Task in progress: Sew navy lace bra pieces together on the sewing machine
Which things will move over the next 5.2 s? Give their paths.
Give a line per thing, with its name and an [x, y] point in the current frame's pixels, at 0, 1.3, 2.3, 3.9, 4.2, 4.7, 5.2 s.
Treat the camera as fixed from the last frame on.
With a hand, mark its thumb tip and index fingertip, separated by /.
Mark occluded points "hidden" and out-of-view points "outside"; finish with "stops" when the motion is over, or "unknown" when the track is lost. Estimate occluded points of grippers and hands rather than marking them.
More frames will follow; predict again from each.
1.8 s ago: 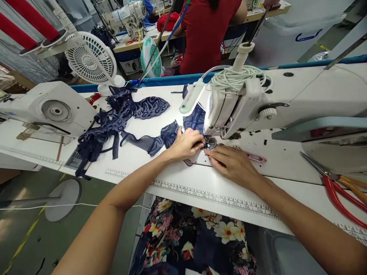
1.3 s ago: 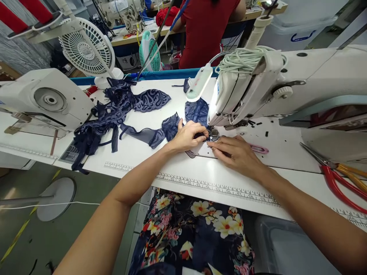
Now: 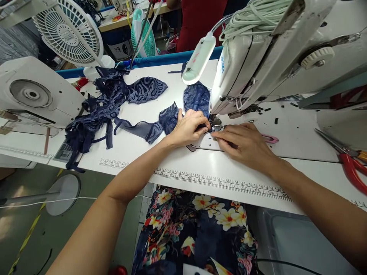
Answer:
navy lace bra: [179, 115] [180, 112] [177, 112] [175, 110] [172, 111] [178, 124] [180, 129]
left hand: [206, 127]/[207, 130] [207, 129]/[209, 132] [200, 133]/[209, 132] [202, 125]/[205, 122] [201, 126]/[206, 124] [180, 131]/[179, 141] [195, 145]/[195, 147]
right hand: [222, 136]/[212, 136] [226, 132]/[215, 132] [229, 140]/[216, 134] [233, 126]/[225, 131] [229, 131]/[219, 134] [217, 139]/[208, 137] [201, 141]/[204, 151]

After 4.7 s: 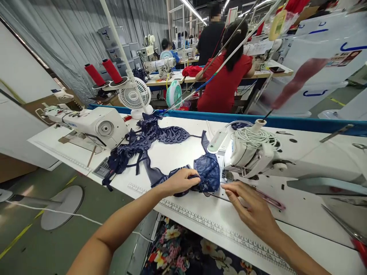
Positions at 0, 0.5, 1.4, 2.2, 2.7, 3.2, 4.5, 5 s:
navy lace bra: [199, 173] [200, 177] [195, 208] [197, 206] [201, 208] [205, 209] [208, 210] [204, 202]
left hand: [200, 178]/[198, 186] [211, 194]/[210, 195] [201, 183]/[200, 181] [192, 186]/[201, 171] [194, 187]/[202, 189] [200, 188]/[207, 191] [206, 190]/[210, 192] [200, 181]/[201, 182]
right hand: [228, 193]/[221, 189] [216, 192]/[218, 200] [215, 188]/[209, 183] [208, 194]/[208, 199] [212, 197]/[212, 200] [214, 193]/[213, 193] [219, 197]/[212, 195] [221, 203]/[217, 193]

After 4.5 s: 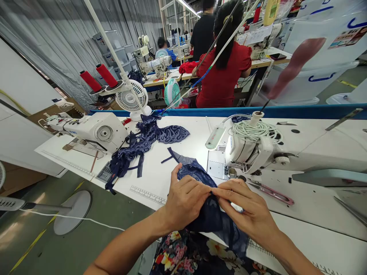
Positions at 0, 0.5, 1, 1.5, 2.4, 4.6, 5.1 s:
navy lace bra: [209, 210] [205, 202] [205, 205] [177, 205] [184, 164] [192, 161] [192, 161]
left hand: [206, 190]/[211, 191] [200, 180]/[201, 181] [197, 186]/[198, 189] [163, 169]/[160, 173] [212, 189]/[211, 193] [217, 179]/[221, 180] [216, 178]/[221, 180]
right hand: [220, 196]/[212, 194] [222, 202]/[218, 191] [219, 194]/[217, 197] [174, 169]/[176, 175] [221, 179]/[210, 175] [243, 186]/[225, 179] [242, 188]/[226, 180]

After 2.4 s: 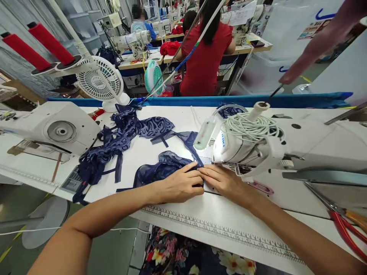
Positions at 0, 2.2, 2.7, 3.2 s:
navy lace bra: [169, 164] [177, 158] stops
left hand: [200, 190]/[198, 193] [204, 177]/[208, 176] stops
right hand: [209, 178]/[197, 174] [228, 180]/[212, 175] stops

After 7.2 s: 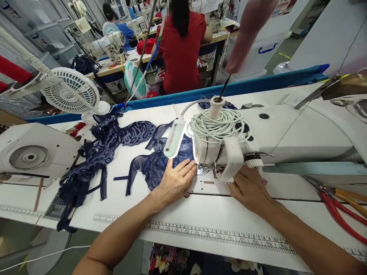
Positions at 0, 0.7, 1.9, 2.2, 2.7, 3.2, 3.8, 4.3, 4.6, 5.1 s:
navy lace bra: [161, 162] [158, 161] [195, 232] [217, 246] [222, 254] [159, 268] [147, 272] [156, 266] [155, 271] [168, 268]
left hand: [190, 175]/[195, 173] [179, 172]/[181, 175] [198, 210]/[199, 217] [218, 227]/[206, 227] [219, 228]/[211, 224] [129, 217]/[135, 215] [140, 252]/[134, 251] [140, 247]/[148, 249] [142, 242]/[149, 246] [155, 243]/[161, 245]
right hand: [233, 173]/[226, 180] [221, 176]/[225, 186] [218, 216]/[217, 223] [229, 214]/[220, 213] [223, 232]/[226, 231] outside [160, 229]/[151, 244] [168, 233]/[160, 242] [171, 240]/[155, 249] [173, 240]/[179, 251]

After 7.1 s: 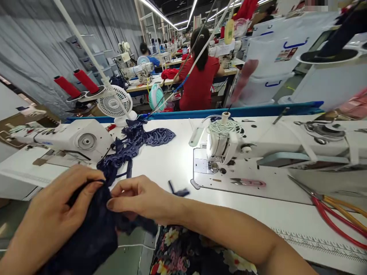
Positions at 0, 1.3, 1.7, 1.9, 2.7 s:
navy lace bra: [95, 225] [199, 200] [201, 193] [201, 192] [203, 189]
left hand: [108, 180]/[111, 177] [208, 186]/[210, 177] [207, 178]/[212, 173] [208, 177]/[211, 173] [209, 188]/[212, 177]
right hand: [111, 202]/[120, 204] [214, 184]/[209, 172] [218, 182]/[211, 182] [217, 183]/[212, 181] [221, 190]/[215, 183]

